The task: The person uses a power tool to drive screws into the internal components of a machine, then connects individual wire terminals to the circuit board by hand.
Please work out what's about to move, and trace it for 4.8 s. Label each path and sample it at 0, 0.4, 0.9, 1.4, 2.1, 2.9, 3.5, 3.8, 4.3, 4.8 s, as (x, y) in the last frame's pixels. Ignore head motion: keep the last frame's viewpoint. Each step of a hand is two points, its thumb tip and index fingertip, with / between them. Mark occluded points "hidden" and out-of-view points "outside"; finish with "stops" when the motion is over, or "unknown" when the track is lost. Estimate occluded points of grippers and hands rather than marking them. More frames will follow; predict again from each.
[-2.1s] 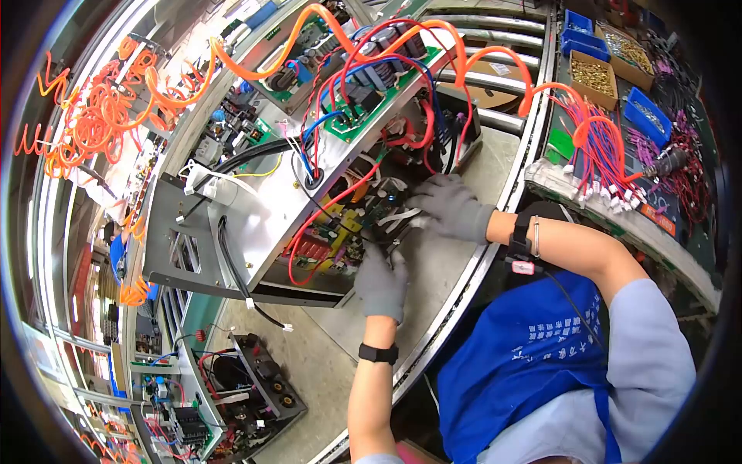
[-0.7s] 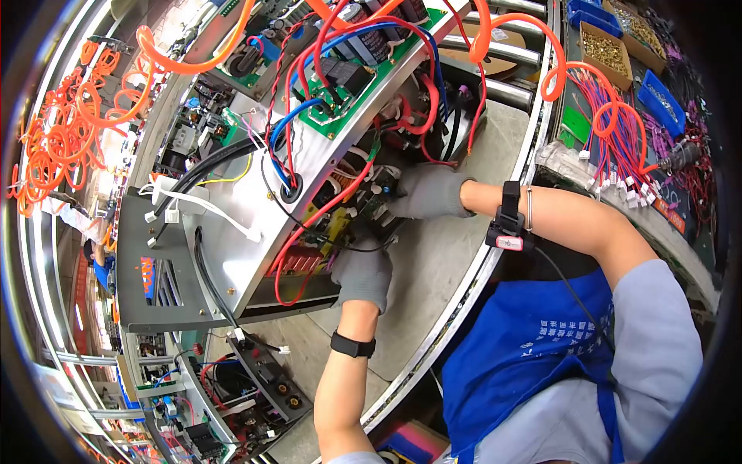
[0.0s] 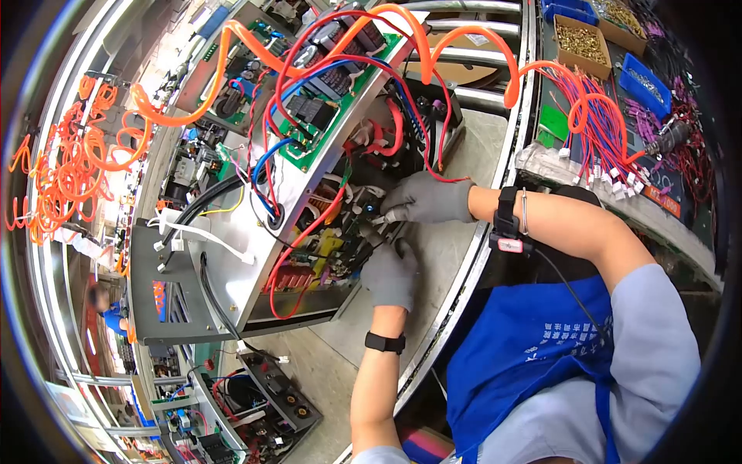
white ribbon cable: (383, 218) (383, 212) (386, 213) (385, 206) (386, 199) stops
left hand: (400, 244)/(357, 227) (398, 245)/(361, 218) (398, 238)/(361, 218) (400, 236)/(364, 218) (403, 261)/(351, 253) (396, 258)/(356, 230) (403, 258)/(366, 231) (403, 249)/(370, 227) (411, 251)/(373, 232) (481, 328)/(454, 306)
right hand: (391, 217)/(384, 209) (382, 212)/(390, 210) (399, 215)/(392, 199) (385, 206)/(390, 192) (408, 251)/(385, 215) (394, 244)/(394, 233) (402, 245)/(379, 225) (403, 244)/(386, 223) (412, 250)/(387, 230) (497, 326)/(474, 288)

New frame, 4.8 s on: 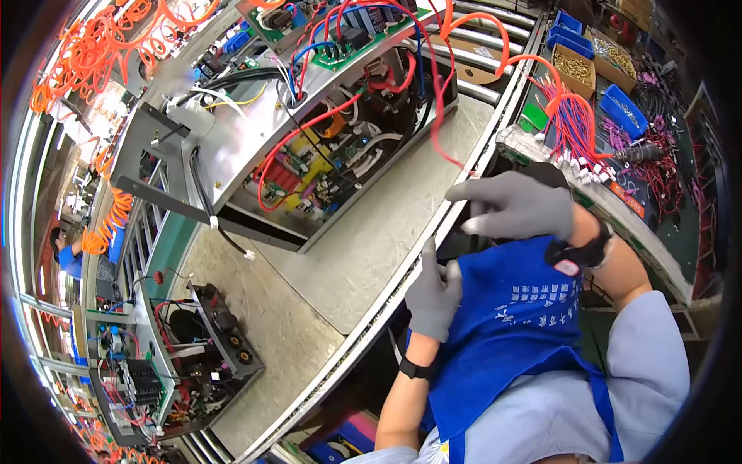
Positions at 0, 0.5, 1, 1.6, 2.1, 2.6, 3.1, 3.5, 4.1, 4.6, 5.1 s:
thick red wire with metal terminal: (439, 110) (439, 110) (392, 100) (412, 101) stops
left hand: (453, 266)/(429, 240) (430, 244)/(405, 219) (396, 194)/(365, 160) (394, 180)/(379, 177) (391, 194)/(367, 163) (398, 185)/(381, 167) (399, 193)/(370, 162) (403, 187)/(370, 158) (411, 187)/(395, 182) (395, 200)/(352, 174) (388, 193)/(349, 167)
right hand: (479, 228)/(457, 199) (538, 176)/(520, 163) (409, 180)/(384, 149) (404, 178)/(399, 171) (378, 152)/(384, 137) (382, 152)/(395, 139) (385, 157)/(389, 137) (390, 157)/(392, 145) (390, 148)/(390, 140) (385, 151)/(385, 137) (376, 152)/(375, 118)

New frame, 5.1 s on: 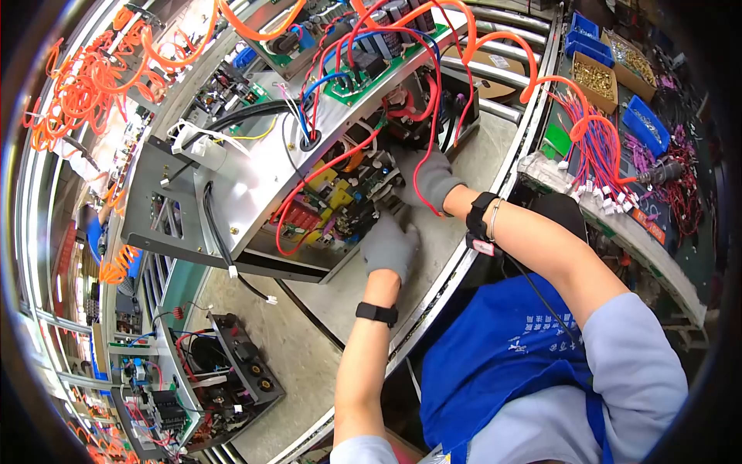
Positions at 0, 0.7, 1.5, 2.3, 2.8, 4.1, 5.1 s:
white ribbon cable: (391, 176) (392, 178) (383, 193) (383, 189) (385, 190) (386, 189) (403, 171)
thin black wire with white connector: (305, 182) (281, 207) (285, 193) stops
left hand: (410, 227)/(369, 199) (400, 228)/(350, 210) (374, 224)/(361, 209) (373, 233)/(355, 206) (372, 233)/(354, 205) (372, 235)/(355, 208) (439, 255)/(400, 225)
right hand: (396, 184)/(394, 147) (395, 192)/(396, 155) (388, 179)/(400, 170) (393, 182)/(394, 170) (397, 180)/(407, 170) (406, 175)/(406, 164) (452, 165)/(449, 158)

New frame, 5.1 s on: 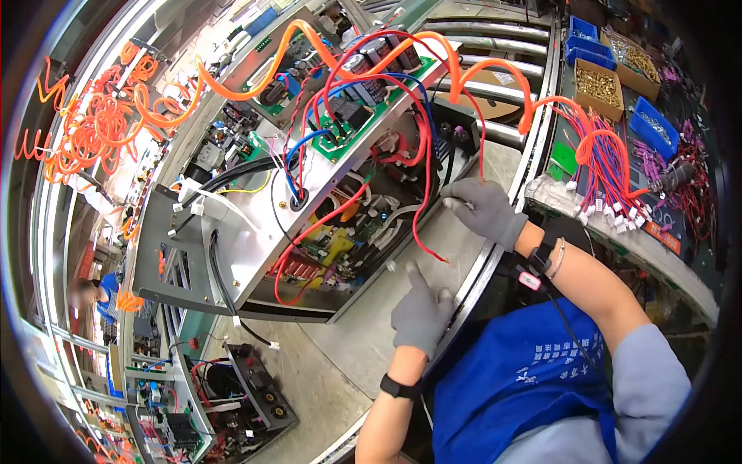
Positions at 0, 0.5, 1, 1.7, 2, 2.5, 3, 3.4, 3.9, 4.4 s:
white ribbon cable: (400, 212) (405, 212) (398, 207) (389, 200) (388, 199) (386, 199) (402, 208) stops
thin black wire with white connector: (289, 238) (289, 238) (289, 238) (289, 238) (289, 238) (289, 238) (289, 238) (289, 238) (271, 258) (255, 256)
left hand: (441, 292)/(402, 264) (414, 219)/(417, 221) (416, 224)/(401, 207) (405, 213)/(402, 206) (404, 218)/(395, 207) (407, 213)/(394, 204) (433, 262)/(393, 241) (408, 268)/(368, 258) (314, 292)/(310, 286) (271, 281)/(296, 281)
right hand: (450, 202)/(447, 194) (441, 206)/(439, 194) (417, 215)/(414, 200) (414, 211)/(412, 198) (415, 214)/(415, 200) (420, 211)/(417, 199) (432, 228)/(431, 210) (460, 271)/(458, 258) stops

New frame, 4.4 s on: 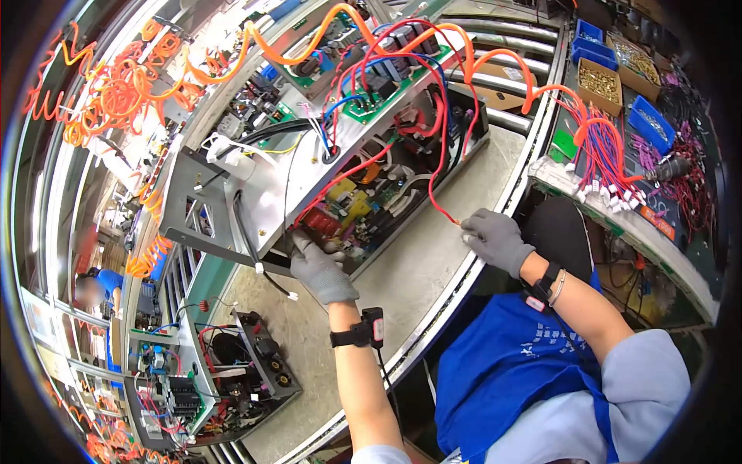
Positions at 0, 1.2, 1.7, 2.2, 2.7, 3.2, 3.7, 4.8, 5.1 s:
thin black wire with white connector: (285, 203) (320, 189) stops
left hand: (295, 233)/(317, 237) (369, 240)/(364, 252) (364, 240)/(364, 254) (362, 240)/(363, 252) (373, 255)/(369, 256) (391, 261)/(375, 256) (444, 227)/(421, 196) (438, 226)/(422, 208) (437, 224)/(421, 218)
right hand: (468, 237)/(467, 228) (424, 257)/(411, 231) (397, 262)/(396, 227) (433, 206)/(416, 194) (429, 204)/(424, 199) (430, 214)/(421, 207) (451, 122)/(455, 127) (454, 135)/(464, 130) (458, 135)/(462, 133)

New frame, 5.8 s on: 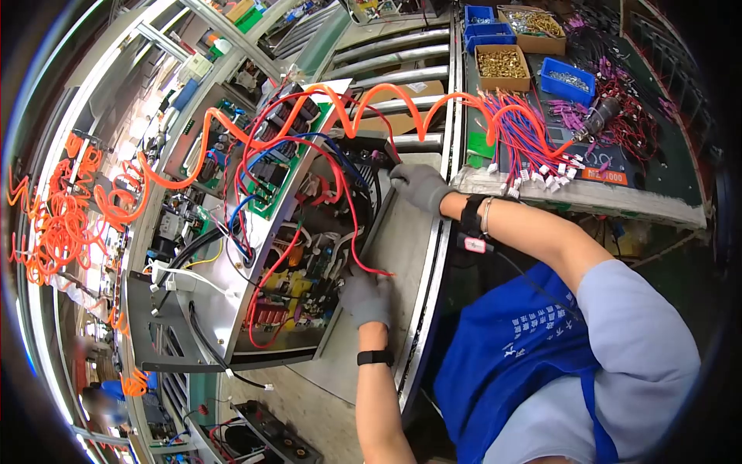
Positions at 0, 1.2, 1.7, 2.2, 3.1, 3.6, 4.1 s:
thin black wire with white connector: (253, 283) (253, 283) (253, 283) (253, 283) (243, 304) (245, 298) (254, 301)
blue wire: (335, 148) (335, 145) (342, 129) (339, 169) (338, 152) stops
left hand: (381, 271)/(361, 276) (384, 268)/(369, 271) (381, 268)/(368, 272) (323, 323)/(302, 337) (313, 313)/(291, 326) (320, 314)/(296, 324) (322, 312)/(294, 320)
right hand: (393, 183)/(393, 175) (366, 182)/(376, 166) (368, 182)/(378, 164) (378, 276)/(370, 260) (375, 293)/(372, 281) (343, 322)/(349, 309) (343, 331)/(341, 315)

